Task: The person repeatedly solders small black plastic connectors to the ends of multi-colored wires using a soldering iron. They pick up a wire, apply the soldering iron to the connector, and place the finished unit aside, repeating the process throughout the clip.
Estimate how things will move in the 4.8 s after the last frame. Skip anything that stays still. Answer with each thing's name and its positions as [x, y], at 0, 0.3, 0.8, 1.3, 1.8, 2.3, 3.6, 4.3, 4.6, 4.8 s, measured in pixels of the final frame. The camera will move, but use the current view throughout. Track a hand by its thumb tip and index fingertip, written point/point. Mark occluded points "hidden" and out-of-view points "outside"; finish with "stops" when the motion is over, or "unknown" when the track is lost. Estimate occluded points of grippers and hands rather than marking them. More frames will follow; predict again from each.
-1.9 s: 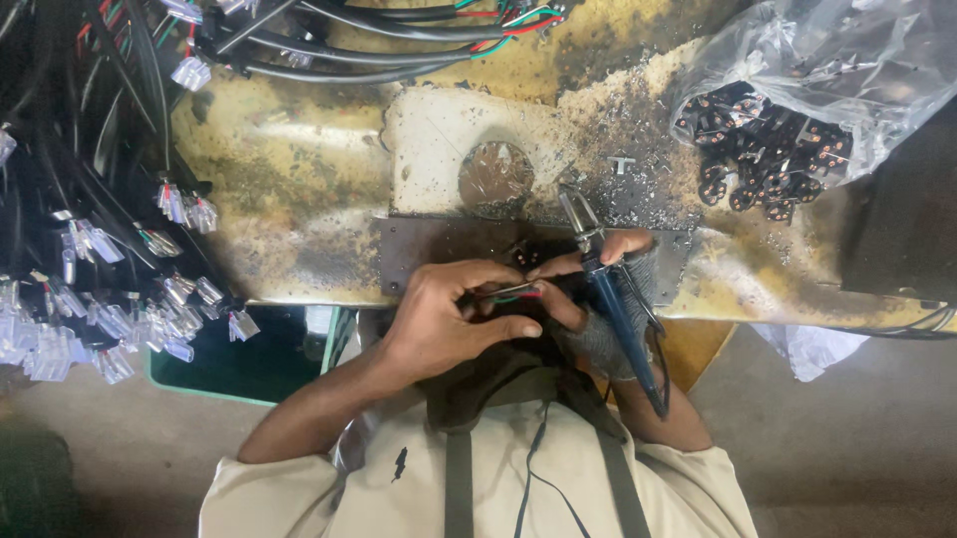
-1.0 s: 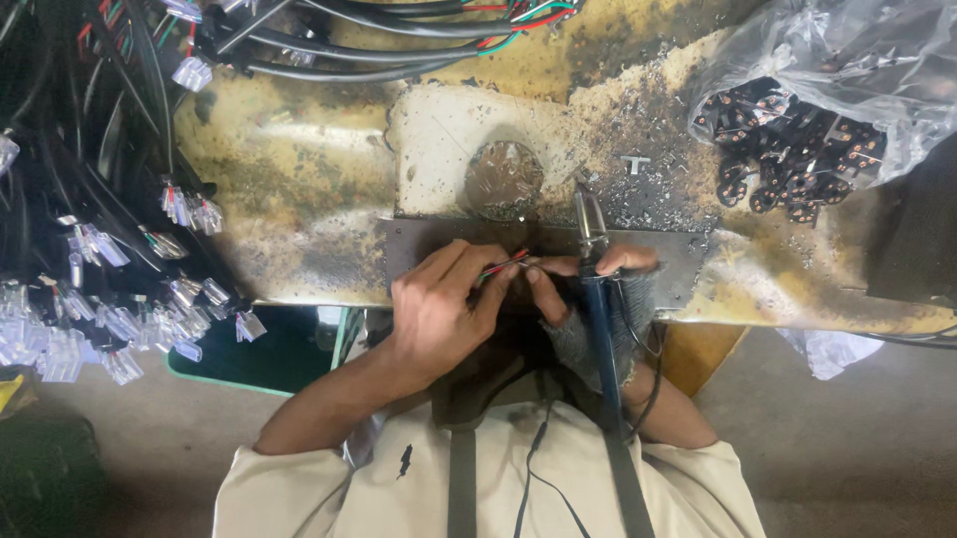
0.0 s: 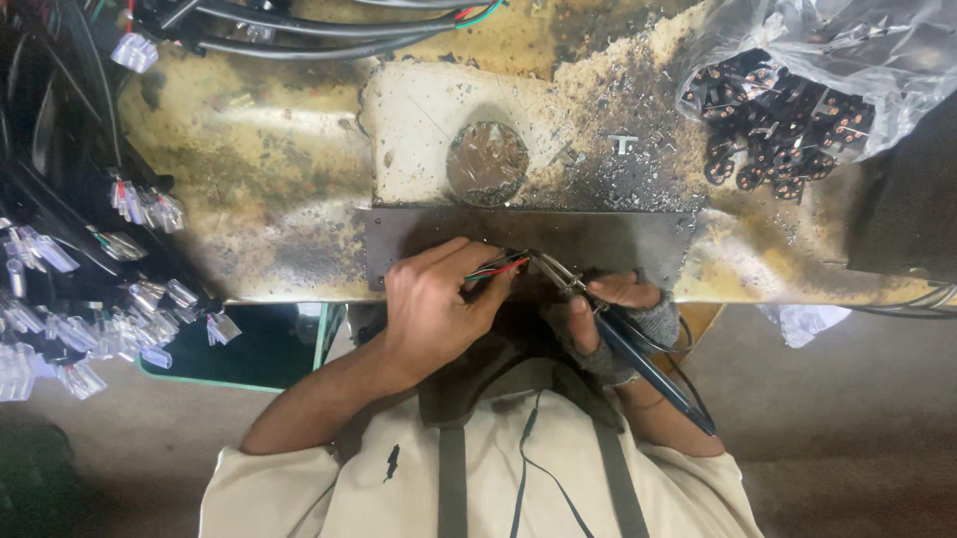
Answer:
blue-handled soldering iron: [616, 332] [614, 348] [610, 348] [610, 353] [595, 365] [602, 351] [610, 311] [601, 319] [600, 303] [599, 303]
black cable with multi-colored wires: [490, 271] [494, 272] [498, 268] [502, 270] [505, 273] [507, 276] [511, 281] [510, 269] [504, 268] [498, 277]
left hand: [510, 265]/[501, 256] [508, 269]/[500, 260] [511, 270]/[500, 255] [516, 274]/[500, 259] [517, 273]/[501, 264] [522, 281]/[506, 266] [521, 282]/[506, 264] [511, 273]/[509, 256] [514, 275]/[507, 260] [520, 279]/[512, 264]
right hand: [578, 292]/[605, 278] [557, 307]/[577, 310] [569, 301]/[570, 309] [560, 314]/[574, 323] [567, 314]/[567, 323] [567, 317]/[576, 307] [548, 289]/[565, 272] [546, 276]/[570, 270] [542, 263]/[570, 260] [543, 268]/[593, 265]

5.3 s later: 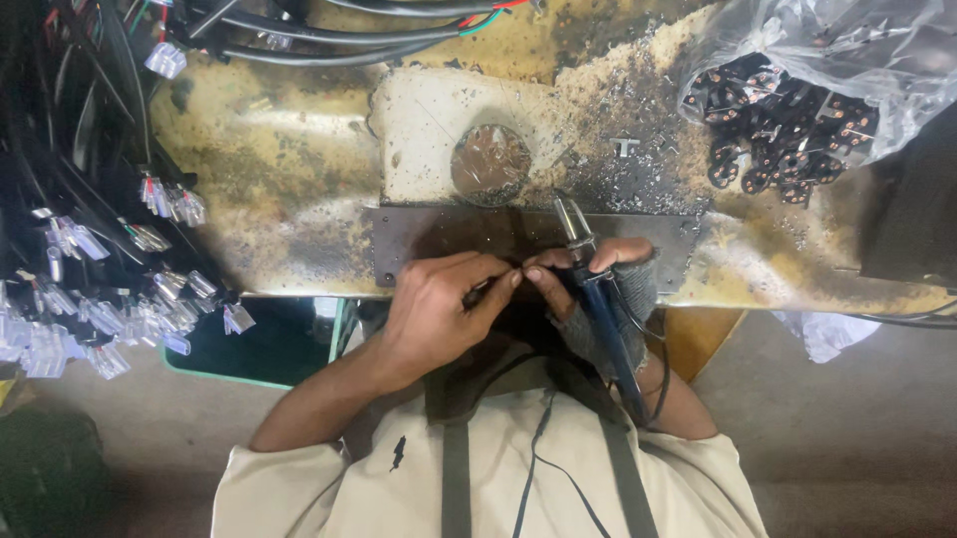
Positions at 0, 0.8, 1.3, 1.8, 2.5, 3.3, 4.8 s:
blue-handled soldering iron: [597, 303] [575, 307] [555, 308] [558, 309] [577, 321] [586, 355] [610, 346]
black cable with multi-colored wires: [481, 290] [468, 259] [473, 286] [483, 290] [481, 274] [489, 272] [491, 268]
left hand: [513, 274]/[505, 270] [495, 240]/[488, 249] [510, 281]/[513, 281] [515, 293]/[516, 290] [501, 261]/[488, 264] [507, 267]/[485, 273] [506, 268]/[485, 267]
right hand: [536, 267]/[540, 269] [509, 283]/[528, 270] [510, 271]/[550, 258] [520, 292]/[550, 287] [550, 290]/[589, 272] [548, 324]/[561, 322] [571, 319]/[588, 311]

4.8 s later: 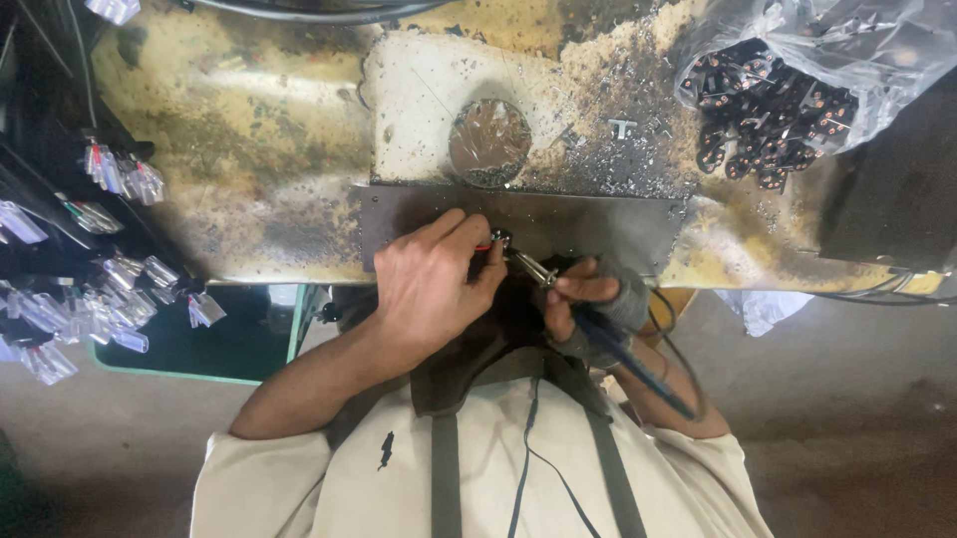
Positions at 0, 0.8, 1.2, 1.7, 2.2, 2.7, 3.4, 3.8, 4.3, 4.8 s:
blue-handled soldering iron: [595, 326] [597, 320] [579, 301] [721, 153] [615, 276] [624, 281] [605, 256] [590, 286] [651, 255] [577, 269]
small black plastic connector: hidden hidden hidden hidden [588, 213] hidden hidden hidden [601, 205] [540, 235]
right hand: [556, 300]/[574, 292] [559, 279]/[568, 276] [551, 286]/[568, 270] [731, 84]/[740, 95] [584, 245]/[614, 235] [625, 262]/[608, 231] [608, 219]/[604, 197] [600, 252]/[590, 229] [585, 213]/[652, 180] [517, 234]/[569, 220]

